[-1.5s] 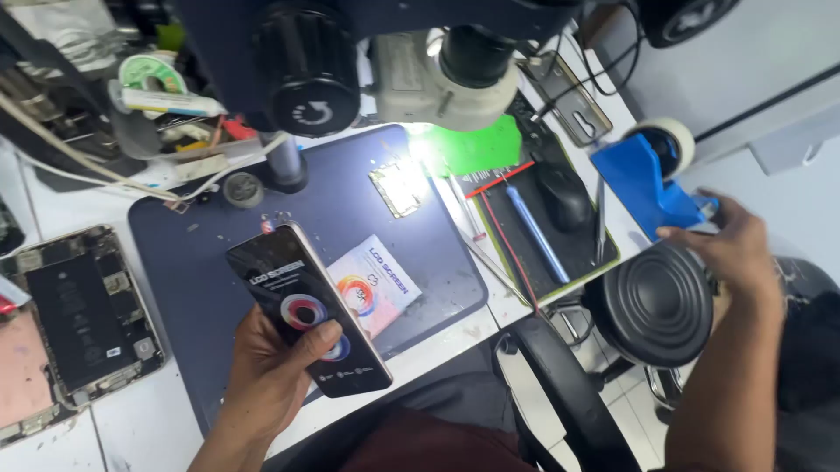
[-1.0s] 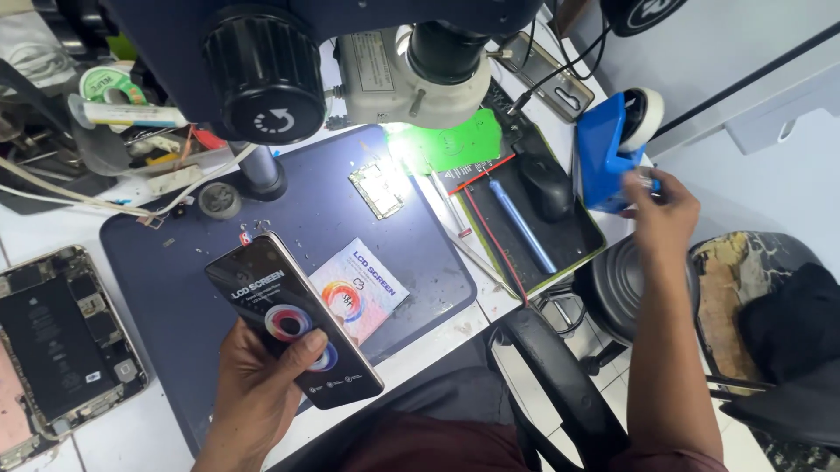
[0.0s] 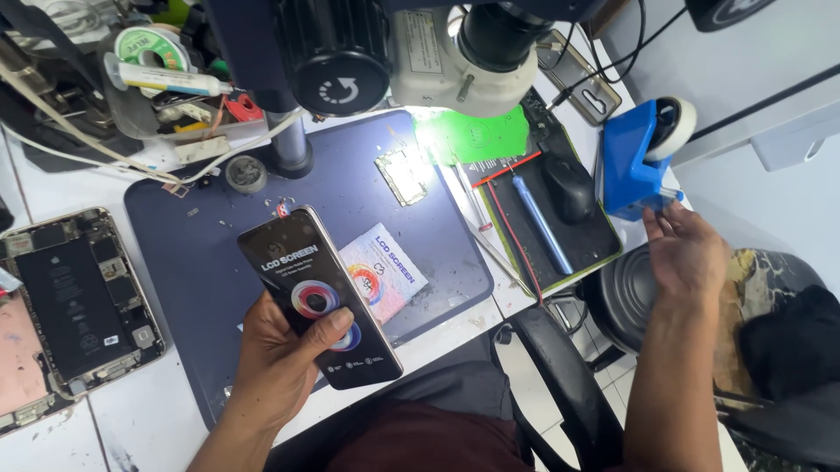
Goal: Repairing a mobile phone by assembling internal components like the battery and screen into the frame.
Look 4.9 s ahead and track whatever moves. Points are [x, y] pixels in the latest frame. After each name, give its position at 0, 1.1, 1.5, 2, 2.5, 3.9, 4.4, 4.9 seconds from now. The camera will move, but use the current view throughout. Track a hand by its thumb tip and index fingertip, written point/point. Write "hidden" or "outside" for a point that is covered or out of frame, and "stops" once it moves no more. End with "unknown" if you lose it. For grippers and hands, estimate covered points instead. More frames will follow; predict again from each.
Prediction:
smartphone with LCD SCREEN film and white back: [320, 298] [320, 301] [318, 302] [325, 303] [288, 287] [349, 300] [345, 306] [349, 316]
clear tape strip: [669, 197] [405, 351] [390, 347] [389, 357] hidden [411, 277] [384, 282] [390, 287]
left hand: [348, 313]/[320, 259] [351, 303]/[330, 282] [352, 302]/[326, 281] [356, 304]/[334, 287] [320, 291]/[299, 275] [371, 289]/[361, 288] [368, 294]/[360, 295] [347, 300]/[365, 316]
right hand: [674, 209]/[678, 212] [403, 342]/[436, 349] [387, 344]/[423, 347] [389, 361]/[417, 350] [384, 364]/[366, 288] [392, 294]/[392, 272] [381, 282]/[392, 282] [383, 291]/[407, 268]

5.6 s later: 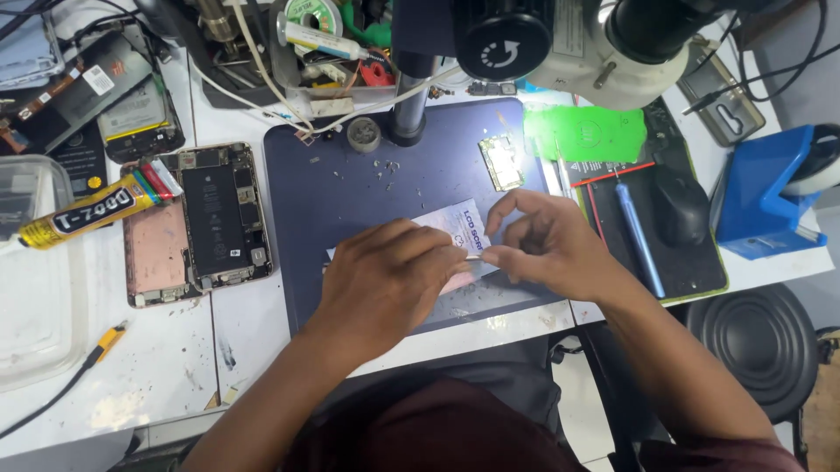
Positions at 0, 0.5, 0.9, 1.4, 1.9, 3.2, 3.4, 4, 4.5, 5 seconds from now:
clear tape strip: hidden hidden hidden hidden [796, 234] [454, 263] [442, 263] [435, 258] [433, 249] [430, 239]
left hand: [467, 271]/[457, 261] [459, 262]/[461, 254] [419, 256]/[461, 251] [434, 260]/[433, 250] [432, 255]/[434, 248] [422, 267]/[426, 246] [426, 271]/[424, 243] [429, 268]/[430, 244] [424, 261]/[425, 244] [410, 260]/[426, 239]
right hand: [480, 257]/[495, 240] [525, 260]/[488, 232] outside [807, 213]/[798, 222] [819, 241]/[828, 253] [466, 270]/[467, 256] [452, 271]/[451, 263] [442, 256]/[440, 253] [454, 246]/[469, 194] [436, 251]/[439, 238]

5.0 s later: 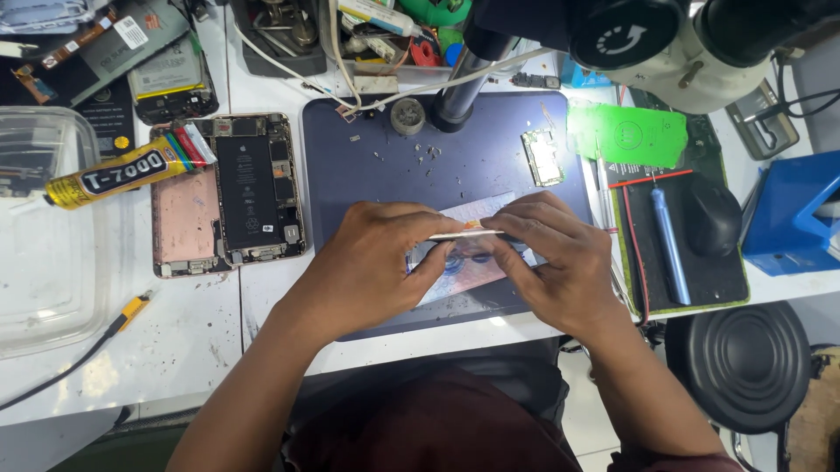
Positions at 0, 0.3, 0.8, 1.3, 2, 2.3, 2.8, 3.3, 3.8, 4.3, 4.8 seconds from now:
smartphone with LCD SCREEN film and white back: [466, 241] [468, 244] [467, 251] [450, 261] [465, 277] [459, 263] [445, 262] [430, 269] [427, 268] [443, 262] [450, 252]
clear tape strip: [478, 228] [476, 232] [471, 239] [465, 246] [459, 256] hidden hidden hidden hidden hidden hidden
left hand: [454, 248]/[470, 228] [456, 253]/[465, 234] [464, 256]/[459, 247] [464, 263]/[459, 256] [474, 288]/[448, 275] [466, 280]/[455, 256] [410, 277]/[406, 266] [404, 281]/[408, 267] [405, 279]/[380, 263] [400, 272]/[395, 268] [387, 270]/[382, 250]
right hand: [484, 241]/[487, 227] [471, 246]/[486, 231] [464, 266]/[469, 243] [465, 249]/[468, 245] [453, 260]/[467, 250] [474, 297]/[473, 249] [480, 271]/[472, 248] [450, 280]/[427, 261] [456, 263]/[441, 290] [466, 271]/[455, 239] [766, 250]/[757, 276]

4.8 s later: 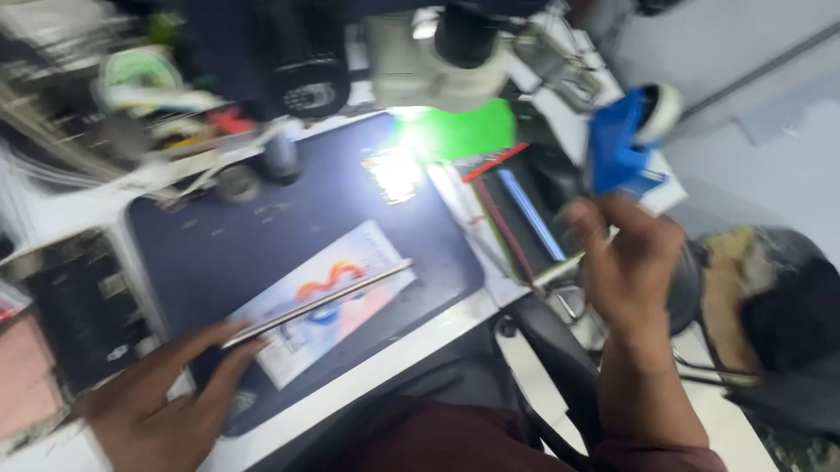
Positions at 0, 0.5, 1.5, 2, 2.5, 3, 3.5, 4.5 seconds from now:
smartphone with LCD SCREEN film and white back: [318, 305] [313, 307] [317, 305] [318, 304] [329, 333] [325, 336] [298, 331] [286, 317]
clear tape strip: hidden hidden [652, 185] hidden hidden hidden hidden [253, 331]
left hand: [254, 350]/[241, 333] [240, 447]/[257, 370] [236, 384]/[244, 329] [259, 345]/[224, 339] [271, 386]/[251, 387] [273, 395]/[249, 391] [260, 353]/[248, 334] [257, 332]/[252, 306]
right hand: [576, 204]/[581, 227] [657, 161]/[649, 174] [661, 181]/[660, 186] [637, 197]/[643, 203] [468, 250]/[466, 259] [374, 359]/[367, 300] [335, 335]/[333, 326] [263, 313]/[212, 295]

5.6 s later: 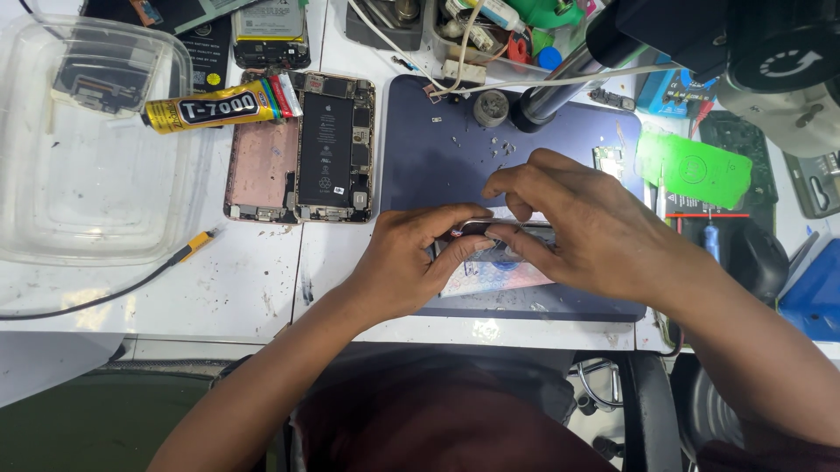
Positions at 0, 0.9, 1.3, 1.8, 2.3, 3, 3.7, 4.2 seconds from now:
smartphone with LCD SCREEN film and white back: [518, 241] [560, 257] [568, 263] [568, 257] [567, 265] [560, 258] [443, 208] [452, 210]
clear tape strip: [483, 236] [537, 240] [533, 249] [525, 246] [512, 246] hidden hidden hidden
left hand: [485, 242]/[487, 214] [506, 259]/[505, 238] [511, 264]/[512, 254] [509, 260]/[508, 246] [506, 266]/[501, 252] [504, 254]/[502, 243] [476, 258]/[453, 220] [479, 249]/[465, 227]
right hand: [495, 235]/[491, 191] [551, 262]/[564, 242] [555, 274]/[555, 250] [538, 269]/[529, 257] [537, 259]/[520, 238] [532, 275]/[563, 238] outside outside

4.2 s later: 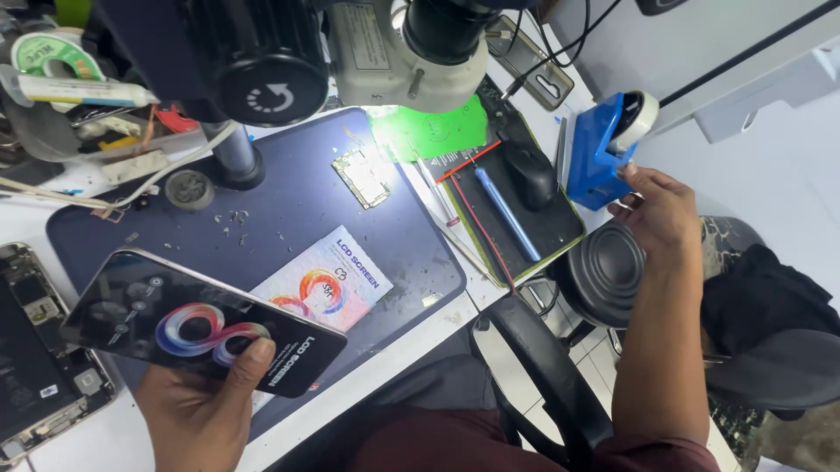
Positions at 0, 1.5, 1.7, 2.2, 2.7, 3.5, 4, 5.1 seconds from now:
smartphone with LCD SCREEN film and white back: [205, 325] [221, 329] [214, 330] [210, 333] [203, 324] [287, 358] [311, 347] [283, 364]
clear tape strip: hidden [339, 328] [329, 322] [325, 315] hidden hidden [375, 305] [365, 319]
left hand: [263, 342]/[236, 329] [270, 340]/[264, 334] [267, 338]/[254, 332] [268, 339]/[259, 337] [248, 334]/[252, 327] [261, 387]/[230, 380] [339, 337]/[328, 333] [344, 351]/[340, 363]
right hand: [624, 166]/[624, 170] [344, 334]/[350, 313] [331, 327]/[346, 308] [319, 323]/[343, 300] [351, 354]/[337, 287] [367, 318]/[358, 301] [376, 322]/[381, 306] [362, 330]/[389, 290]

